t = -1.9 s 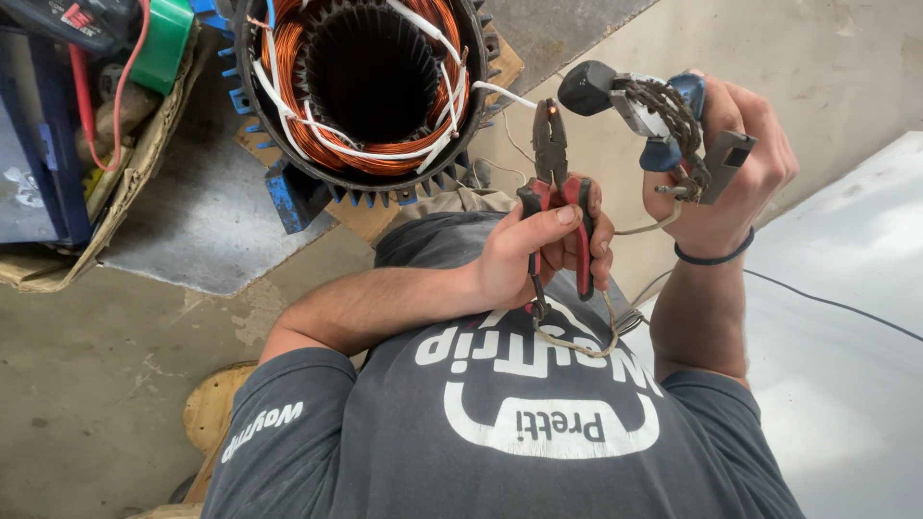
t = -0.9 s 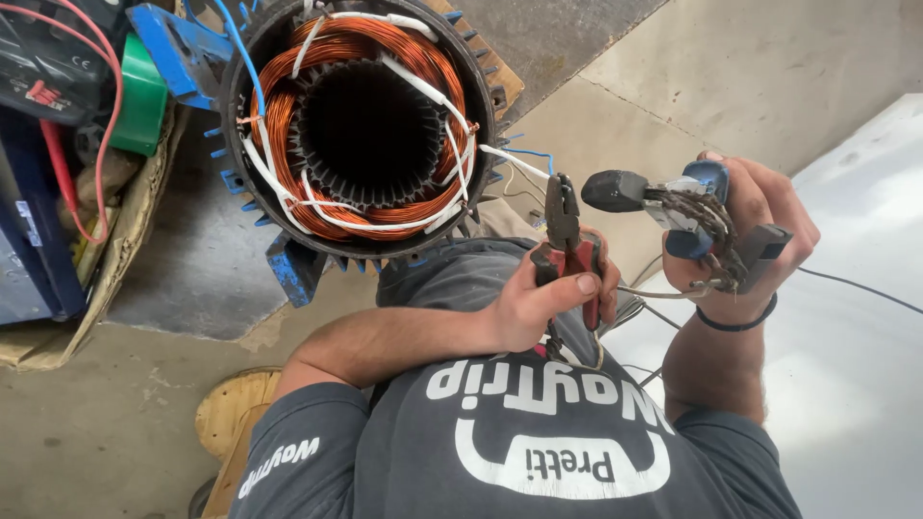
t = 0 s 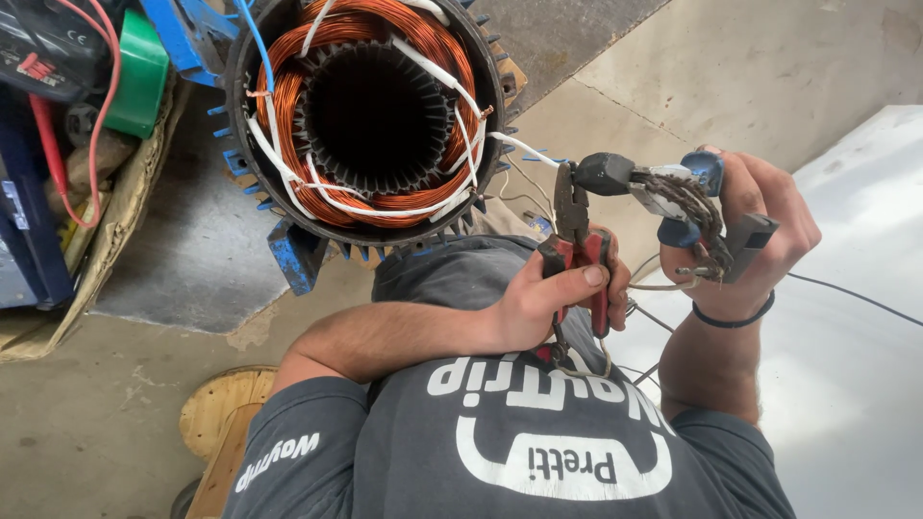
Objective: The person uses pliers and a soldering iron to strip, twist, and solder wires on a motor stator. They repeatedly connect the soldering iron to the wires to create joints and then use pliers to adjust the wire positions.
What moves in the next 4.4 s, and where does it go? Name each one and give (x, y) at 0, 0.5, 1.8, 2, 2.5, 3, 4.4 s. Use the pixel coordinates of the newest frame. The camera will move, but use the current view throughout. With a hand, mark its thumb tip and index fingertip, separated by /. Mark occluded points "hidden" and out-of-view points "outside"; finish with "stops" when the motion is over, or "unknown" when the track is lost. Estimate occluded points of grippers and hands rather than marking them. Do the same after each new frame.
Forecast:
red and black combination pliers: (575, 245) (574, 245) (572, 235) (584, 252) (554, 234) (587, 205) (506, 271)
blue-handled soldering tool with black carbon tip: (681, 202) (681, 201) (703, 201) (707, 203) (704, 165) (708, 113) outside
left hand: (598, 273)/(606, 268) (596, 271)/(607, 263) (581, 289)/(604, 198) (589, 302)/(609, 202) (562, 264)/(586, 205) (603, 240)/(626, 198) (537, 294)/(536, 237)
right hand: (669, 199)/(709, 155) (672, 196)/(712, 155) (685, 221)/(724, 172) (688, 224)/(728, 177) (684, 189)/(694, 153) (693, 146)/(696, 109) outside

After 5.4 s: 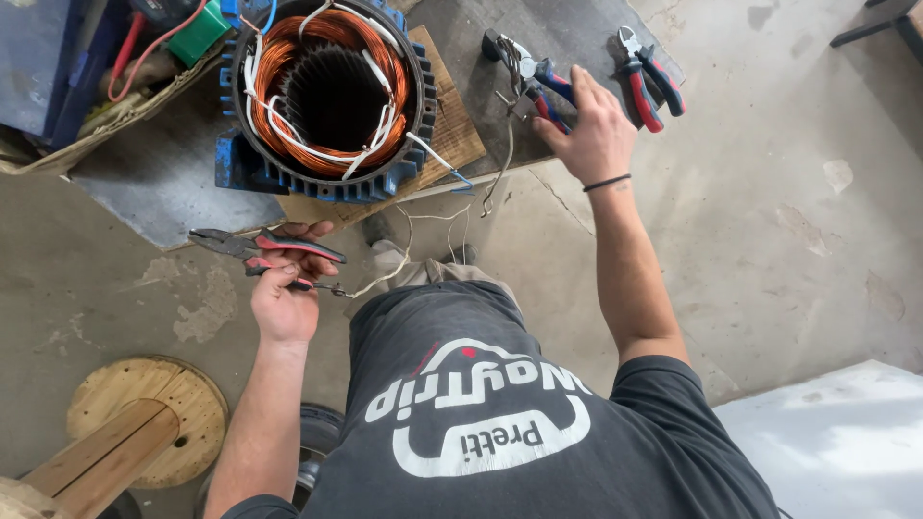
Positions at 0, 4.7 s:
red and black combination pliers: (263, 249) (282, 280)
blue-handled soldering tool with black carbon tip: (531, 75) (556, 87)
red and blue diagonal cutters: (643, 75) (703, 126)
left hand: (288, 269)/(302, 228) (310, 301)/(318, 264)
right hand: (550, 119)/(586, 64) (707, 122)/(696, 102)

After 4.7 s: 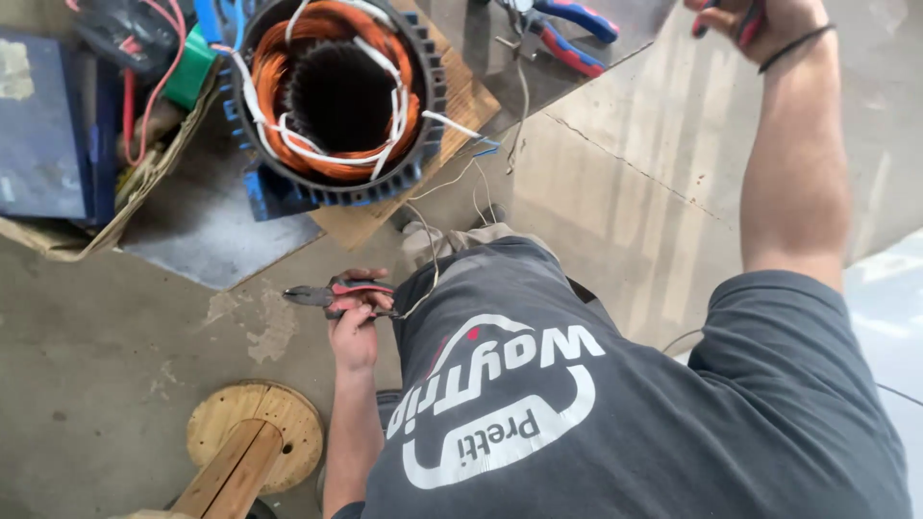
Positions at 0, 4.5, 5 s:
red and black combination pliers: (335, 296) (331, 290) (290, 317)
red and blue diagonal cutters: (733, 17) hidden outside
left hand: (365, 309)/(363, 272) (358, 303)/(354, 268) (321, 319)/(311, 289)

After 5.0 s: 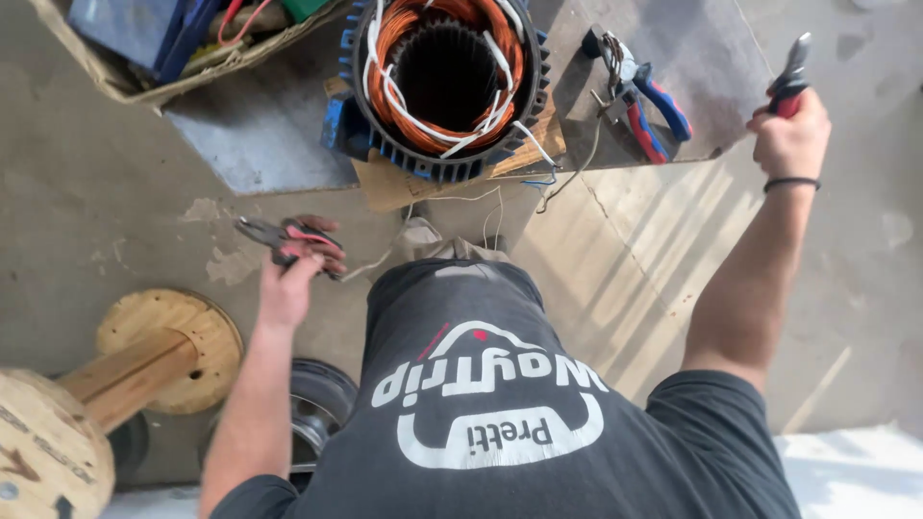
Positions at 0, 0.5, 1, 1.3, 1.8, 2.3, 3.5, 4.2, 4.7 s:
red and black combination pliers: (288, 241) (176, 162) (249, 5) (289, 13) (295, 24) (312, 38) (325, 31) (335, 29) (336, 31)
blue-handled soldering tool with black carbon tip: (632, 87) (632, 87) (628, 93) (664, 84) (787, 66) outside outside outside outside
red and blue diagonal cutters: (789, 84) (703, 99) (665, 96) stops
left hand: (316, 255)/(319, 224) (155, 168)/(130, 139) (247, 44)/outside (281, 53)/outside (296, 53)/outside (315, 62)/outside (328, 44)/outside (332, 45)/outside (315, 7)/outside
right hand: (761, 125)/(770, 102) (683, 120)/(711, 83) (628, 128)/(653, 94) (658, 128)/(684, 95) (765, 73)/(788, 71) (674, 47)/outside outside (542, 5)/outside (559, 23)/outside

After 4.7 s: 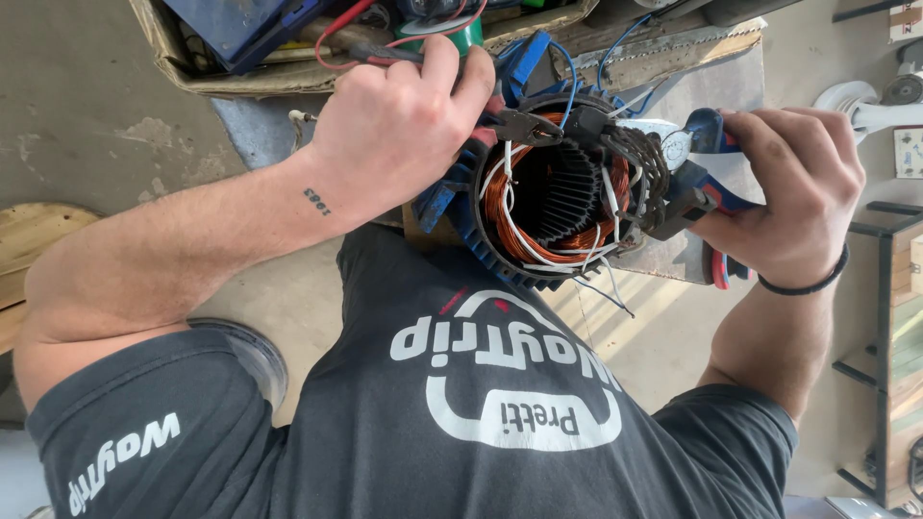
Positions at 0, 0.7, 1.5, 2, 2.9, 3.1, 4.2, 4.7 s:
red and black combination pliers: (498, 124) (500, 126) (502, 127) (499, 128) (474, 106) (444, 99) (562, 18) (556, 30)
blue-handled soldering tool with black carbon tip: (663, 153) (657, 155) (661, 157) (653, 159) (694, 179) (716, 198) (741, 225) (718, 220)
left hand: (484, 93)/(461, 52) (484, 89)/(460, 53) (492, 93)/(465, 55) (490, 94)/(465, 55) (463, 114)/(478, 30) (421, 112)/(443, 24) (544, 33)/outside (537, 59)/(537, 45)
right hand: (695, 189)/(733, 125) (693, 187)/(726, 124) (698, 188)/(728, 128) (696, 185)/(723, 129) (721, 208)/(762, 158) (725, 229)/(777, 175) (716, 245)/(781, 213) (697, 244)/(701, 228)

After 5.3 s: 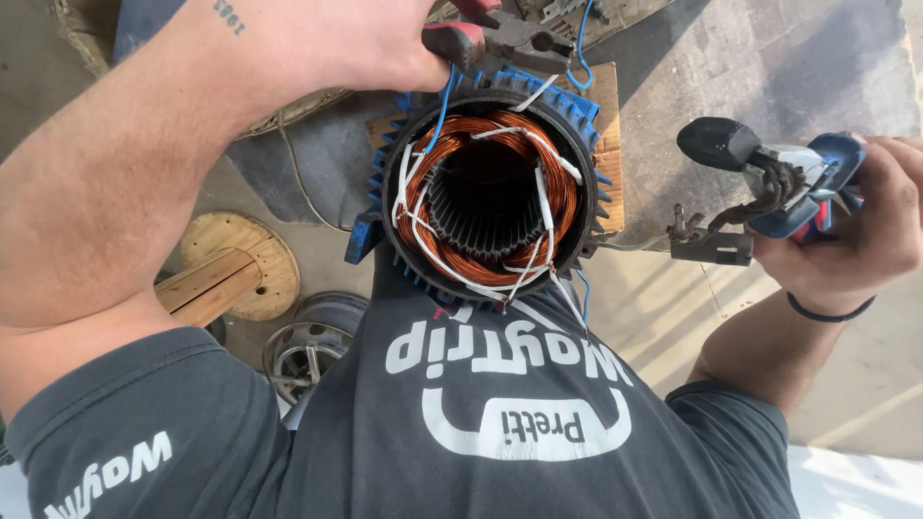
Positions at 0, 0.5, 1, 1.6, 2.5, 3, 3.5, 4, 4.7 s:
red and black combination pliers: (483, 35) (499, 31) (497, 46) (489, 52) (498, 48) (493, 49) (493, 49) (492, 49) (485, 29)
blue-handled soldering tool with black carbon tip: (786, 179) (786, 170) (735, 106) (731, 94) (741, 81) (738, 81) (745, 80) (736, 83) (761, 91)
left hand: (450, 67)/(469, 27) (464, 57)/(495, 12) (480, 56)/(469, 22) (469, 65)/(462, 29) (467, 61)/(473, 25) (479, 56)/(472, 25) (479, 57)/(473, 26) (479, 57)/(474, 26) (461, 44)/(421, 24)
right hand: (755, 212)/(842, 147) (758, 196)/(852, 140) (748, 171)/(820, 86) (770, 152)/(827, 76) (772, 155)/(835, 75) (788, 150)/(831, 69) (787, 155)/(839, 72) (768, 152)/(829, 69) (751, 163)/(843, 73)

